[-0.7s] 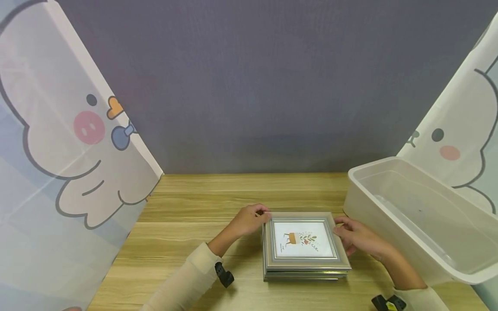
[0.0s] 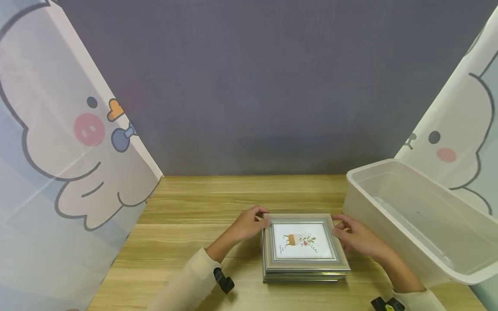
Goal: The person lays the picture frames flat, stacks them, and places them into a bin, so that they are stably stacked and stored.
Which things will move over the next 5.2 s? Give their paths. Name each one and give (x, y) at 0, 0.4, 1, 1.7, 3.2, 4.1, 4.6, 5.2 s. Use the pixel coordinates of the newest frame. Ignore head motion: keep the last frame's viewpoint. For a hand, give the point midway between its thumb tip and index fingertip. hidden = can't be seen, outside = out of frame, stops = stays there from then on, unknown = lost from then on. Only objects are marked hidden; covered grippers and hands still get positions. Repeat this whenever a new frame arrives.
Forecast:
translucent white plastic bin: (423, 225) (423, 225) (423, 225) (423, 225) (377, 202) (340, 187) (319, 180) (294, 178)
right hand: (334, 228) (334, 223) (360, 202) (385, 208) (349, 201) (323, 194) (308, 191) (287, 193)

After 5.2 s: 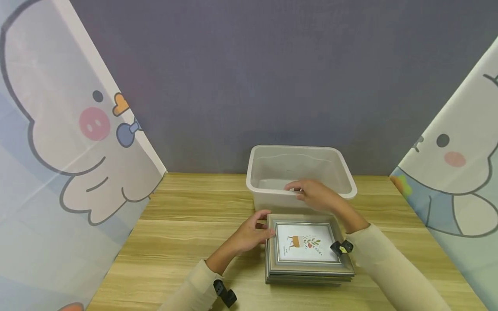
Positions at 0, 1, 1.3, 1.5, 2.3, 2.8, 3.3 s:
translucent white plastic bin: (300, 181) (296, 185) (300, 187) (300, 188) (301, 192) stops
left hand: (274, 225) (274, 226) (274, 227) (274, 227) (271, 230) (269, 233) (270, 236)
right hand: (292, 195) (287, 197) (287, 197) (286, 195) (343, 197) (341, 218) (339, 228)

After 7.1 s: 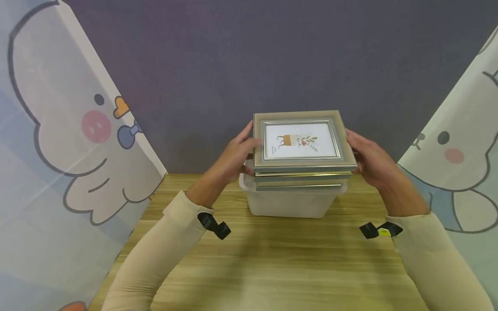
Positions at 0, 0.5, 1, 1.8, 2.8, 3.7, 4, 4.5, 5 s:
stack of silver picture frames: (302, 149) (295, 151) (293, 159) (290, 167) (291, 173) (290, 177) stops
left hand: (256, 127) (259, 132) (263, 143) (264, 154) (268, 157) (254, 150) (260, 170) (277, 211) (277, 236)
right hand: (346, 130) (333, 134) (325, 147) (310, 157) (313, 159) (319, 154) (315, 166) (308, 202) (294, 234)

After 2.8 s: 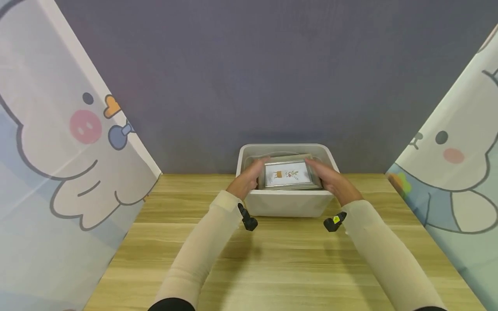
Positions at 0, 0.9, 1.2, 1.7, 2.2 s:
left hand: (264, 158) (250, 151) (256, 171) (273, 214) (273, 239)
right hand: (310, 159) (316, 155) (313, 167) (305, 205) (291, 237)

